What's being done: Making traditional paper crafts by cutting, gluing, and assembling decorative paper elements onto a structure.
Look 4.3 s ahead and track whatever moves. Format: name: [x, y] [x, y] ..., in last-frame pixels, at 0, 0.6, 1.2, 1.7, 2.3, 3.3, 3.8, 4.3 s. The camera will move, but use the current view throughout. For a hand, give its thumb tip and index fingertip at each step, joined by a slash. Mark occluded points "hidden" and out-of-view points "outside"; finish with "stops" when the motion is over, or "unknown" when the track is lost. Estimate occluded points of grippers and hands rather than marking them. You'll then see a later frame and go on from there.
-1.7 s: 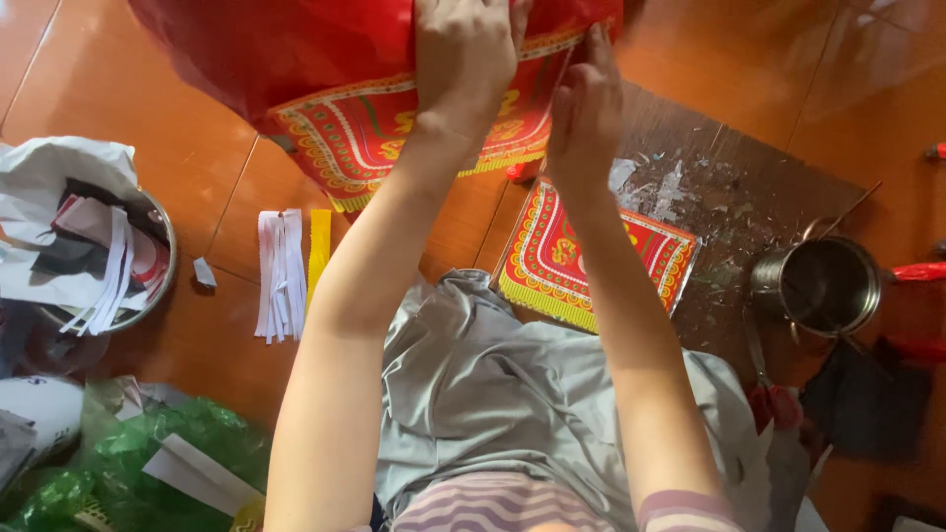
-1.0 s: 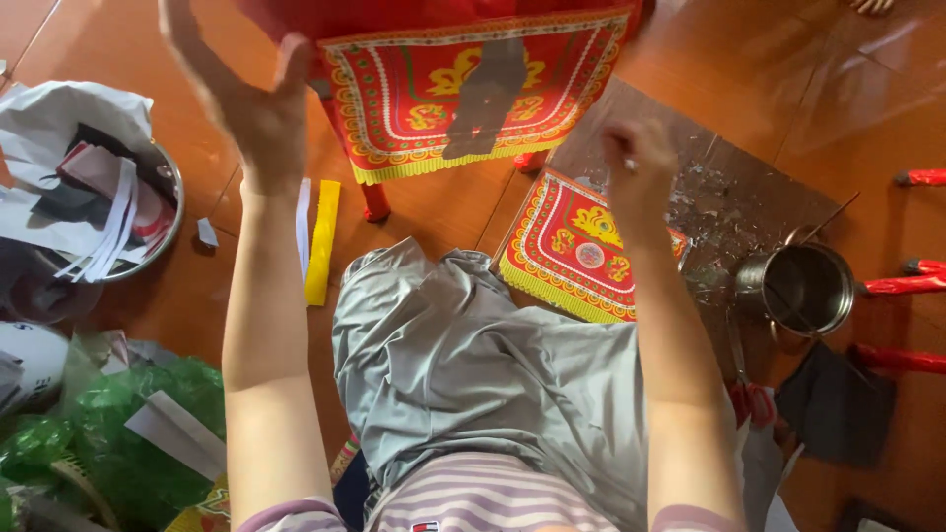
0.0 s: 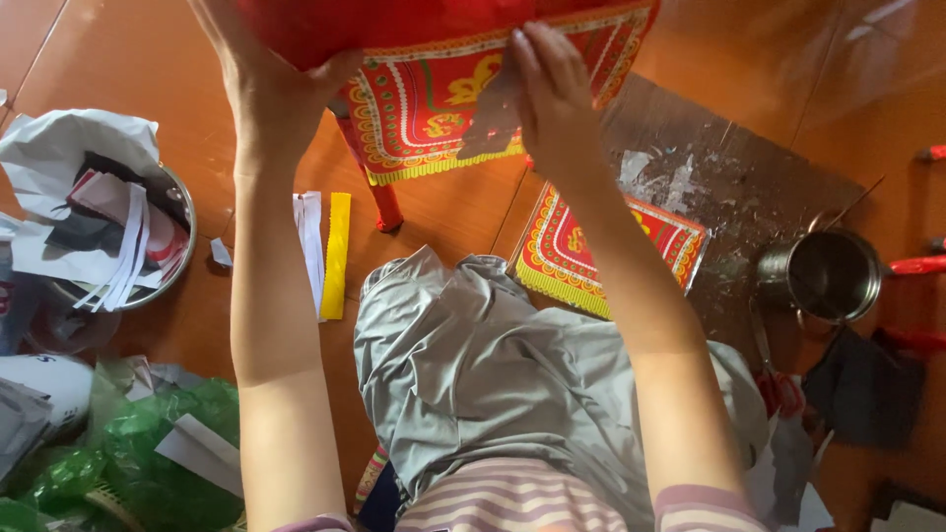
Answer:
large red paper structure with decorated panel: [458, 52] [447, 46] [457, 41] [469, 42] [441, 138] stops
left hand: [338, 76]/outside [283, 106]/[208, 68] [400, 219]/[406, 187] [394, 181]/[393, 168] [391, 208]/[388, 188] [279, 276]/[276, 274] [322, 296]/[292, 277] [303, 315]/[280, 300]
right hand: [523, 84]/[520, 33] [602, 125]/[617, 91] [592, 159]/[598, 161] [591, 165]/[590, 154] [585, 269]/[584, 262] [562, 292]/[561, 286] [555, 298]/[556, 289] [554, 293]/[557, 286]

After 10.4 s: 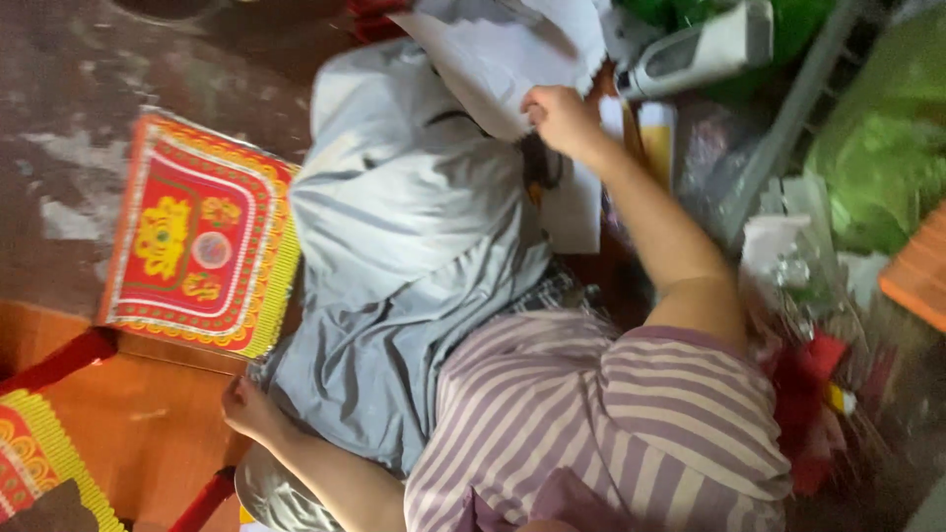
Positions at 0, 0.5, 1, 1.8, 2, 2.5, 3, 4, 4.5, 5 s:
round pink tin: hidden hidden outside outside [261, 124] [206, 329] [167, 338] [181, 334] [160, 336] [168, 346]
green foil sheet: hidden hidden hidden hidden hidden [242, 328] [205, 354] [210, 346] [197, 351] [206, 346]
grey paper cutout: hidden hidden hidden hidden hidden [180, 172] [207, 108] [171, 73] [187, 88] [187, 88]
grey notched paper cutouts: hidden hidden hidden hidden [329, 99] [238, 282] [200, 293] [215, 293] [202, 293] [175, 316]
left hand: [244, 372]/[240, 370] [240, 375]/[237, 372] [244, 374]/[241, 373] [259, 364]/[251, 365] [234, 373]/[219, 377] [224, 372]/[175, 360] [205, 379]/[163, 380] [202, 373]/[163, 368] [199, 382]/[143, 374] [210, 389]/[134, 390]
right hand: [530, 106]/[524, 103] [581, 58]/[586, 39] [601, 19]/outside [473, 57]/[474, 53] [335, 204]/[331, 205] [280, 359]/[267, 367] [241, 140]/[222, 134] [211, 77]/[197, 59] [167, 209]/[121, 190] [201, 327]/[154, 300]

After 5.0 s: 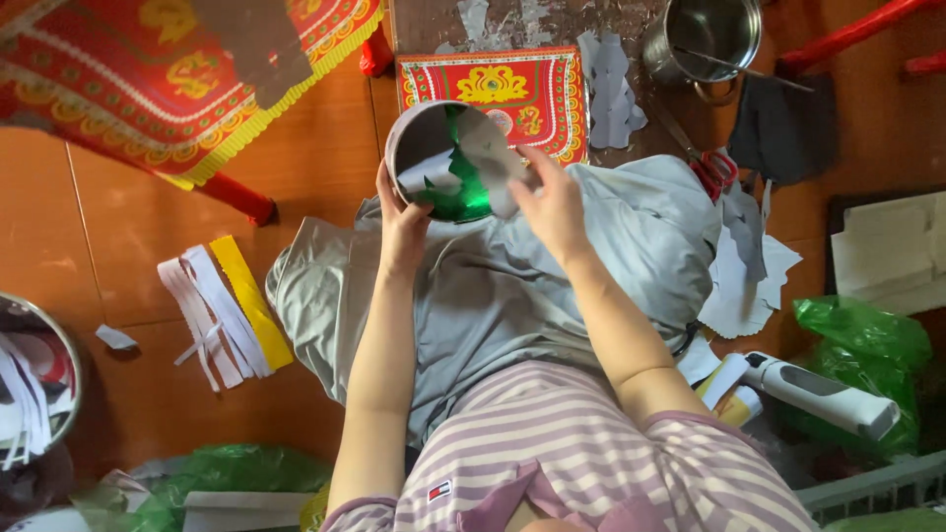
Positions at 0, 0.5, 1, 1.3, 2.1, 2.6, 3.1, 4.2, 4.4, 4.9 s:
round pink tin: [446, 163] [441, 153] [447, 164] [447, 162] [441, 163] [478, 189] [752, 151] hidden hidden hidden
green foil sheet: [461, 189] [476, 169] [485, 227] [465, 174] [581, 129] [525, 199] [525, 199] [525, 199] [525, 199] [502, 203]
grey notched paper cutouts: [492, 160] [526, 107] [464, 159] [603, 78] [593, 111] stops
white scalloped paper sheet: [743, 281] [743, 281] [743, 281] [743, 281] [743, 281] [743, 281] [743, 281] [761, 270] [771, 285] [761, 268]
left hand: [427, 209]/[391, 153] [429, 204]/[385, 154] [443, 208]/[403, 156] [431, 203]/[398, 159] [424, 200]/[392, 160] [441, 207]/[431, 159] [434, 195]/[447, 182] [449, 203]/[452, 196] [469, 209]/[471, 202] [476, 206]/[460, 181]
right hand: [511, 184]/[522, 145] [531, 145]/[532, 139] [475, 181]/[484, 142] [610, 81]/[632, 25] [622, 137]/[649, 101] [537, 178]/[534, 147] [760, 198]/[759, 189] [728, 290]/[711, 287] [700, 311]/[692, 306] [675, 354]/[685, 360]

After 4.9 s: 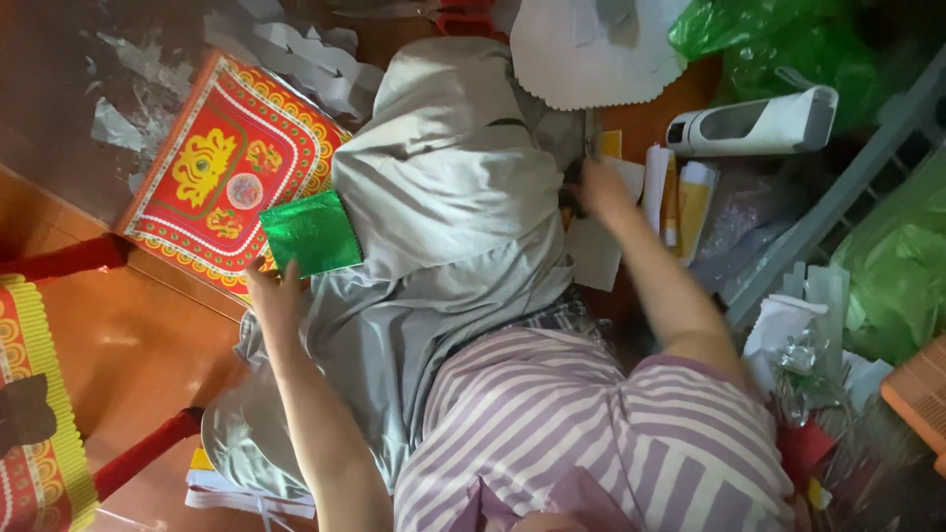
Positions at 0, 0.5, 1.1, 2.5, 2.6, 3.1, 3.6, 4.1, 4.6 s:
green foil sheet: [312, 233] [291, 244] [222, 358] [148, 445] [149, 444] [148, 451] [194, 425] [207, 417] [235, 394]
black-handled scissors: [581, 170] [585, 162] [212, 344] [259, 432] [259, 431] [257, 429] [262, 418] [265, 416] [263, 391]
left hand: [294, 263]/[260, 258] [281, 278]/[272, 259] [216, 425]/[175, 401] [182, 478]/[160, 472] [182, 477]/[162, 472] [182, 481]/[158, 479] [216, 461]/[198, 454] [230, 450]/[214, 443] [252, 422]/[239, 412]
right hand: [575, 186]/[588, 180] [591, 142]/[588, 146] [279, 336]/[248, 280] [322, 424]/[268, 383] [321, 424]/[267, 384] [317, 428]/[275, 391] [311, 422]/[272, 384] [306, 419]/[276, 384] [296, 407]/[278, 368]

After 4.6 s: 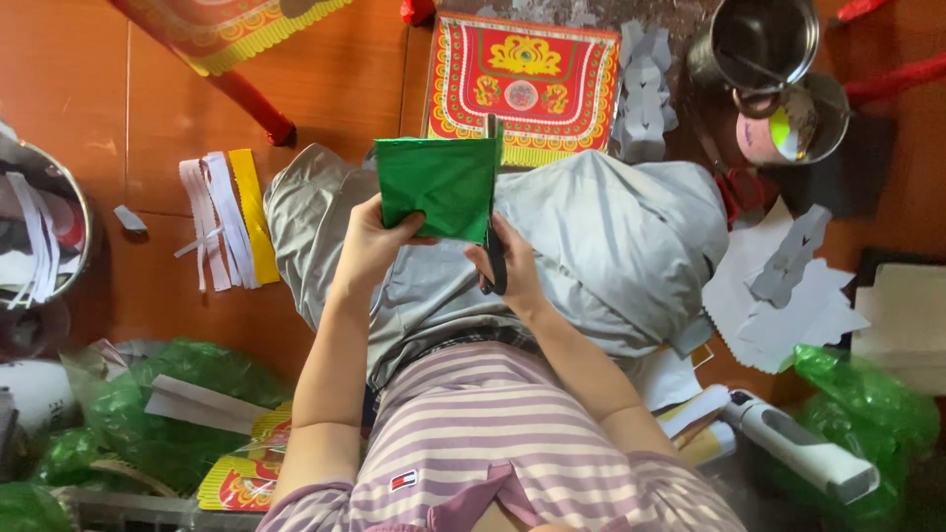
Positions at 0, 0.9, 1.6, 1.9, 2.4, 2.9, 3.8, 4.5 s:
green foil sheet: [435, 188] [856, 258] [852, 270] stops
narrow green foil strip: hidden [498, 180] [482, 180] [477, 177] [585, 235] [716, 290] [662, 341] [662, 341]
black-handled scissors: [494, 222] [897, 321] [729, 336] [673, 375] [745, 369] stops
left hand: [424, 216]/[427, 200] [490, 178]/[490, 149] [494, 154]/[480, 172] [492, 163]/[489, 168] [587, 256]/[593, 230] [565, 264]/[587, 232] [423, 152]/[422, 145] [424, 141]/[428, 135]
right hand: [464, 250]/[473, 215] [825, 286]/[868, 294] [684, 369]/[717, 343] [664, 382]/[678, 360] [643, 244]/[629, 235] [720, 270]/[722, 276] [512, 180]/[514, 182] [665, 514]/[609, 510]

